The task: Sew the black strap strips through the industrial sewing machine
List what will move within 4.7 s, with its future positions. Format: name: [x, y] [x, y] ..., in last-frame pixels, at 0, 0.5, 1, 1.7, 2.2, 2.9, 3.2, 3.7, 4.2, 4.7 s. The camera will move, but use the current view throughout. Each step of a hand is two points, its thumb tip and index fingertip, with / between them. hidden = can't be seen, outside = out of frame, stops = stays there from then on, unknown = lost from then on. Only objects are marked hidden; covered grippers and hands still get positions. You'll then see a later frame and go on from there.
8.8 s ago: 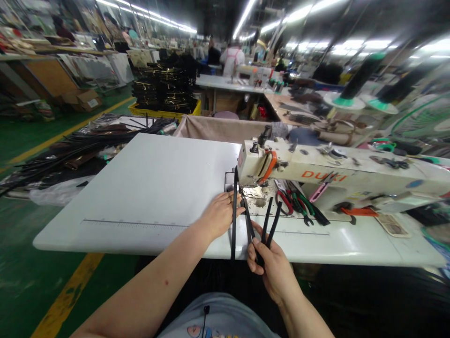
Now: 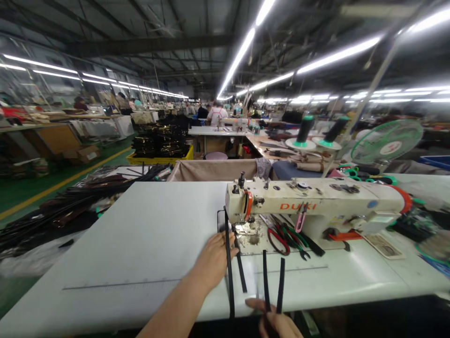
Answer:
black strap strip: [240, 267] [236, 249] [234, 233] hidden hidden hidden hidden hidden hidden hidden
black strap strip: hidden [256, 286] [246, 273] [240, 266] [240, 261] stops
black strap strip: hidden [277, 285] [264, 265] [254, 255] [253, 254] [250, 250] [253, 254] [252, 251] [250, 251] [254, 253]

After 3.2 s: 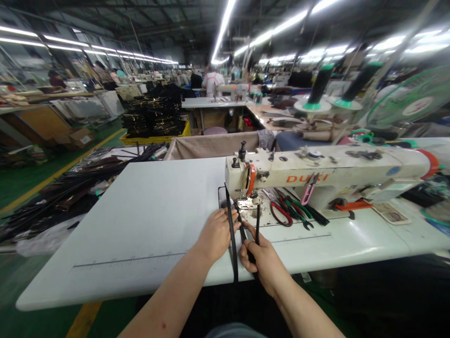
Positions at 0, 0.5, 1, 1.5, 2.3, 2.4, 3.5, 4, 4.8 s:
black strap strip: [243, 235] [243, 234] [244, 233] [243, 234] [249, 260] stops
black strap strip: [257, 227] [256, 225] [254, 224] [258, 227] [269, 259] [269, 260] [273, 267] stops
right hand: [243, 239]/[243, 222] [243, 235]/[241, 220] [242, 233]/[240, 218] [243, 236]/[241, 224] [253, 273]/[248, 272] [254, 275]/[249, 275] [257, 284]/[252, 284] stops

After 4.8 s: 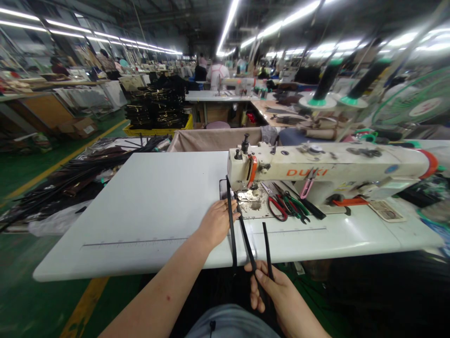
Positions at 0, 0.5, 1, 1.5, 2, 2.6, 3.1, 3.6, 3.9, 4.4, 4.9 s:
black strap strip: [248, 246] [248, 247] [247, 246] [245, 248] [245, 247] [244, 248] [247, 242] [248, 243] [244, 245] [245, 245] [242, 229]
black strap strip: [268, 252] [267, 251] [266, 252] [264, 252] [263, 252] [261, 254] [268, 259] [275, 265] [280, 267] [260, 234] [257, 234]

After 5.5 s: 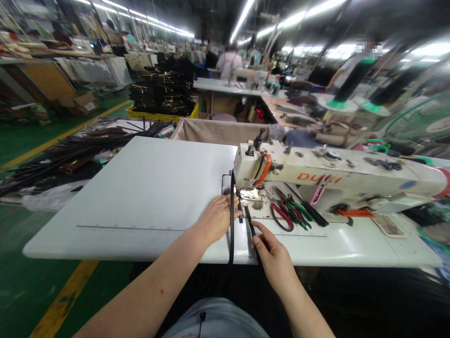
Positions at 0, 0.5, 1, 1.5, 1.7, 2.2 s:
black strap strip: [240, 210] [239, 196] hidden hidden hidden hidden
black strap strip: [252, 228] [247, 225] [245, 224] [244, 219] [244, 216] [243, 221]
right hand: [254, 235]/[252, 222] [250, 228]/[246, 218] [247, 224]/[242, 213] [246, 219]/[241, 210] [245, 217]/[241, 208] [248, 225]/[244, 217]

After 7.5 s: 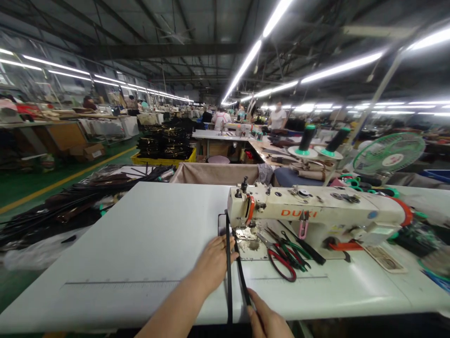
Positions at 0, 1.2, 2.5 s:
black strap strip: [242, 277] [244, 286] [241, 288]
red-handled scissors: [278, 260] [276, 251] [278, 243]
right hand: [249, 304]/[244, 288] [273, 256]/[274, 239] [276, 249]/[283, 239]

